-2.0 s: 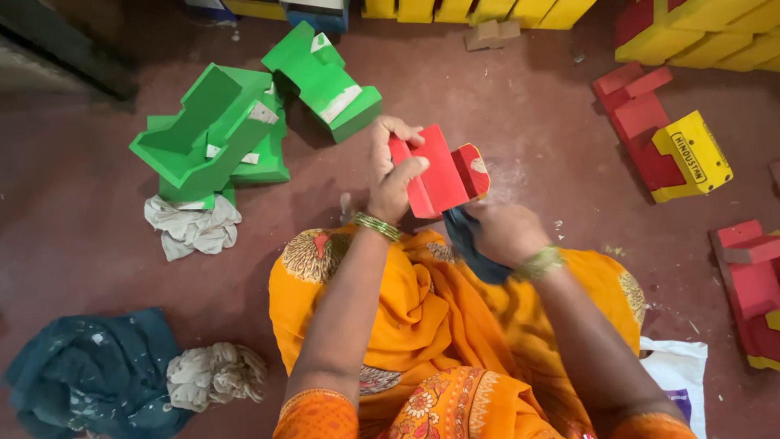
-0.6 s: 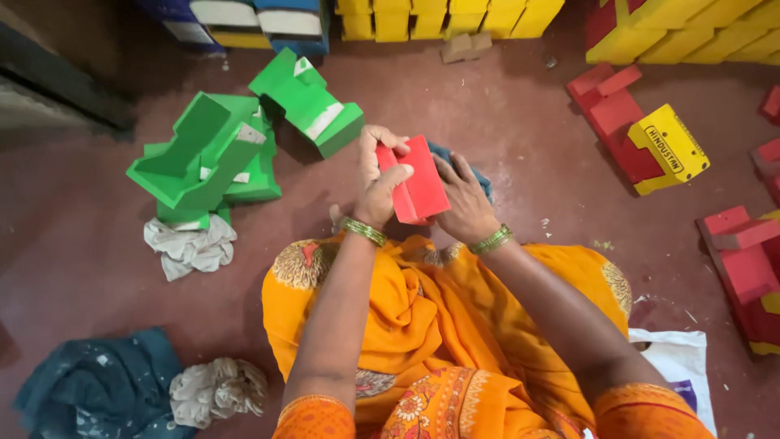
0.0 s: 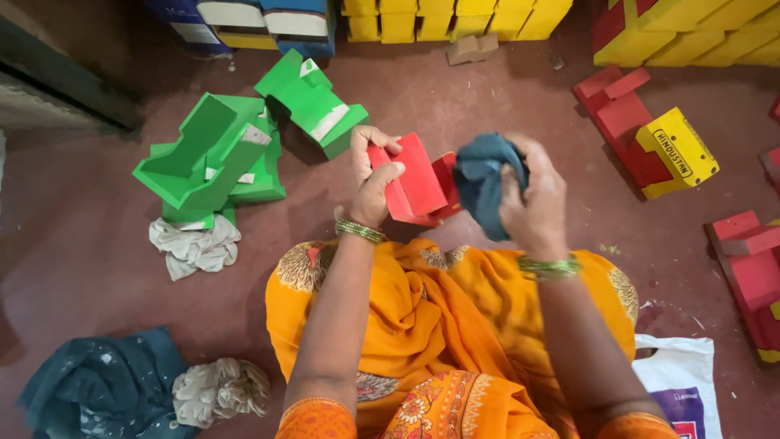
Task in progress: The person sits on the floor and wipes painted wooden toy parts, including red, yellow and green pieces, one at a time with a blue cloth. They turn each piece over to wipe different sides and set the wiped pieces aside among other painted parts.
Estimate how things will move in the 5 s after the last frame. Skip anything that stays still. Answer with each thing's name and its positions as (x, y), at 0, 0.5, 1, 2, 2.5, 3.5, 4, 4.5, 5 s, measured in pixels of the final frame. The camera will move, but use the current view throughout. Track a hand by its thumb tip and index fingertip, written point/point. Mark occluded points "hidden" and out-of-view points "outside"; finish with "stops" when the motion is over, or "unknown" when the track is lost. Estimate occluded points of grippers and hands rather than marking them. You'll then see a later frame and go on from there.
red and yellow wooden toy truck body: (418, 183) (433, 186) (403, 182) (390, 182) (403, 190) (438, 192) (440, 174) (450, 172) (440, 162)
small blue wiping cloth: (487, 183) (460, 199) (471, 177) (459, 182) (467, 190) (469, 165) (467, 139) (512, 154) (465, 176)
left hand: (397, 165)/(383, 143) (416, 173)/(404, 151) (374, 163)/(364, 136) (356, 163)/(347, 139) (363, 167)/(362, 139) (442, 143)/(435, 125) (443, 101)/(443, 87) (442, 159)/(439, 111) (438, 148)/(440, 118)
right hand: (498, 175)/(498, 144) (444, 232)/(435, 209) (479, 198)/(478, 163) (468, 200)/(478, 180) (473, 192)/(483, 173) (464, 206)/(476, 162) (467, 154)/(475, 117) (501, 166)/(500, 128) (475, 209)/(449, 195)

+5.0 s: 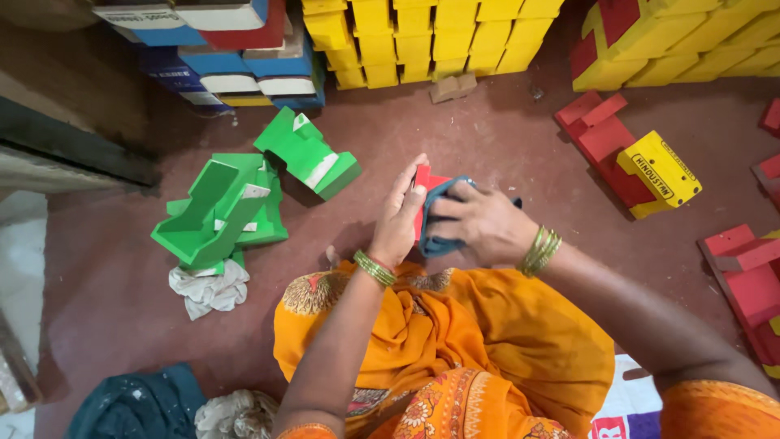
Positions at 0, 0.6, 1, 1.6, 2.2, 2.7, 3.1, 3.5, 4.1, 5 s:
red and yellow wooden toy truck body: (424, 201) (428, 210) (421, 216) (410, 206) (406, 203) (407, 197) (404, 208) (420, 210) (414, 220) (408, 238)
small blue wiping cloth: (444, 217) (484, 158) (448, 182) (452, 204) (434, 208) (428, 203) (429, 199) (530, 125) (430, 169) (446, 223)
left hand: (420, 189)/(422, 160) (417, 180)/(422, 154) (420, 177)/(428, 151) (418, 179)/(425, 155) (414, 175)/(424, 152) (410, 174)/(423, 151) (416, 167)/(430, 148) (409, 173)/(422, 150) (383, 163)/(414, 143) (403, 222)/(413, 190)
right hand: (456, 246)/(430, 236) (492, 187)/(465, 174) (460, 206)/(438, 191) (443, 240)/(418, 236) (441, 247)/(427, 233) (435, 233)/(414, 239) (442, 225)/(422, 232) (516, 141)/(506, 121) (446, 199)/(432, 189) (459, 229)/(454, 207)

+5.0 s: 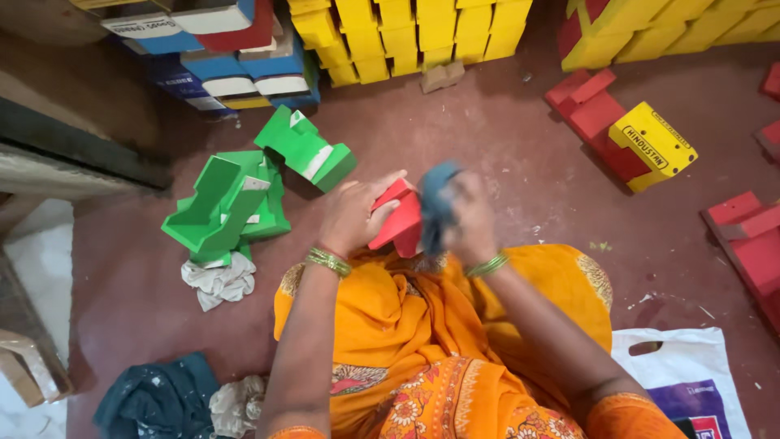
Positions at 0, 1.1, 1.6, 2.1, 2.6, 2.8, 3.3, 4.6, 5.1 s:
red and yellow wooden toy truck body: (401, 219) (383, 237) (391, 235) (381, 243) (368, 238) (373, 231) (374, 225) (362, 223) (366, 219)
small blue wiping cloth: (439, 205) (396, 197) (427, 203) (431, 208) (420, 222) (452, 223) (446, 211) (425, 206) (422, 207)
left hand: (396, 205)/(403, 173) (378, 227)/(372, 212) (375, 235)/(371, 213) (353, 256)/(351, 232) (333, 242)/(328, 223) (332, 236)/(326, 218) (331, 227)/(323, 208) (310, 219)/(304, 205) (322, 213)/(318, 199)
right hand: (452, 211)/(445, 188) (412, 222)/(396, 197) (444, 221)/(431, 200) (448, 227)/(430, 206) (441, 239)/(422, 222) (455, 233)/(440, 211) (451, 223)/(434, 205) (434, 223)/(418, 202) (433, 221)/(416, 203)

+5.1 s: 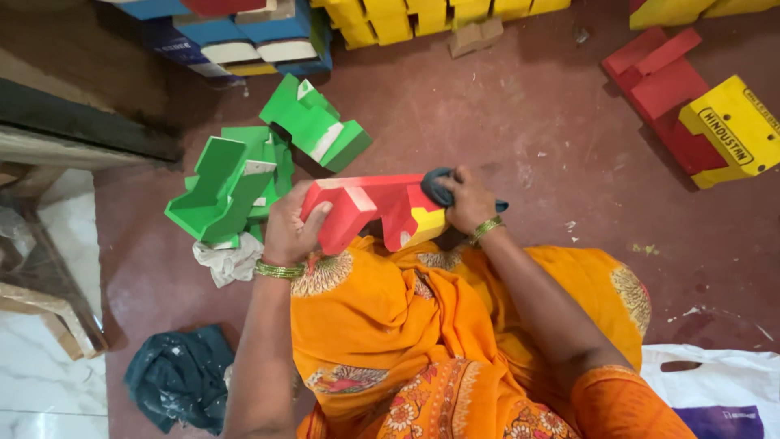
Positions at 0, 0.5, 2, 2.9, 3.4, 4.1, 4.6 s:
red and yellow wooden toy truck body: (377, 209) (380, 203) (361, 165) (366, 144) stops
small blue wiping cloth: (444, 188) (457, 184) (440, 206) (441, 202) (429, 217) (428, 217) (436, 227)
left hand: (328, 202)/(325, 185) (326, 195)/(315, 169) (292, 154)/(279, 111) (361, 160)/(314, 130) (358, 166)/(318, 134) (354, 167)/(315, 134) (367, 167)/(328, 135)
right hand: (455, 203)/(437, 183) (464, 184)/(463, 162) (452, 203)/(440, 183) (447, 203)/(439, 182) (434, 208)/(420, 193) (433, 213)/(428, 193) (432, 215)/(430, 196)

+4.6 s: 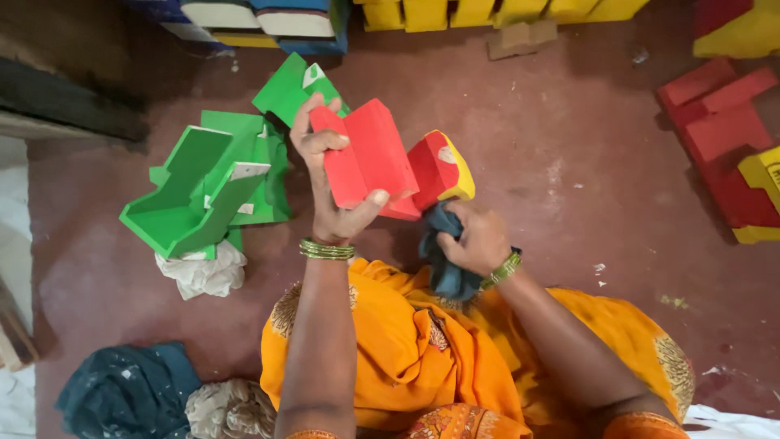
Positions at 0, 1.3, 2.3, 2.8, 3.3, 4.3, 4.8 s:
red and yellow wooden toy truck body: (392, 163) (389, 160) (382, 155) (412, 132) (378, 145) (474, 183) (453, 192)
small blue wiping cloth: (446, 250) (448, 238) (472, 229) (477, 227) (513, 196) (587, 195) (560, 199)
left hand: (388, 186)/(343, 141) (378, 165)/(329, 131) (375, 162)/(325, 131) (444, 179)/(363, 107) (362, 144)/(338, 124) (428, 178)/(446, 173) (441, 173)/(425, 164)
right hand: (443, 236)/(443, 214) (444, 227)/(445, 209) (452, 220)/(453, 204) (461, 213)/(459, 199) (532, 178)/(530, 167) (608, 160)/(600, 151) (575, 163)/(578, 163)

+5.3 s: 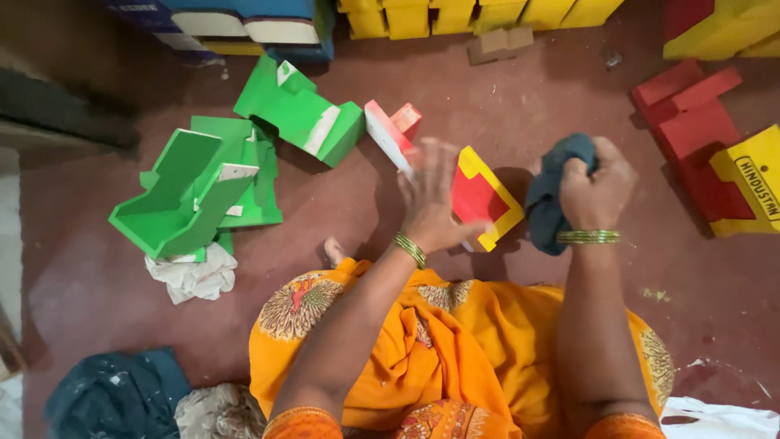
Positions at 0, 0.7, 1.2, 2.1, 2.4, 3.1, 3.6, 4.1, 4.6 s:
red and yellow wooden toy truck body: (441, 180) (443, 167) (439, 161) stops
small blue wiping cloth: (556, 191) (541, 264) (496, 263) (498, 265) (497, 261) (502, 243) (487, 254) (490, 243) (500, 239)
left hand: (481, 227)/(450, 158) (465, 220)/(490, 181) (484, 226)/(469, 201) (468, 210)/(453, 197) (470, 209)/(454, 197) (471, 211)/(455, 199) (473, 211)/(457, 200) (480, 207)/(464, 195) (482, 208)/(466, 196)
right hand: (583, 162)/(578, 154) (541, 218)/(540, 209) (486, 231)/(490, 216) (483, 225)/(484, 220) (481, 224)/(480, 215) (512, 192)/(514, 188) (488, 211)/(492, 205) (495, 203)/(497, 192) (516, 195)/(516, 187)

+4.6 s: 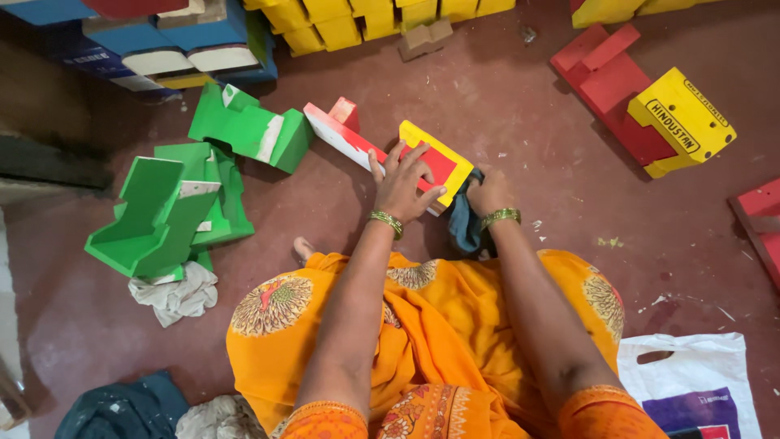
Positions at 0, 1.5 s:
small blue wiping cloth: (467, 219) (428, 207)
left hand: (443, 193)/(426, 184) (389, 176)/(361, 149)
right hand: (472, 175)/(472, 169) (420, 226)/(411, 205)

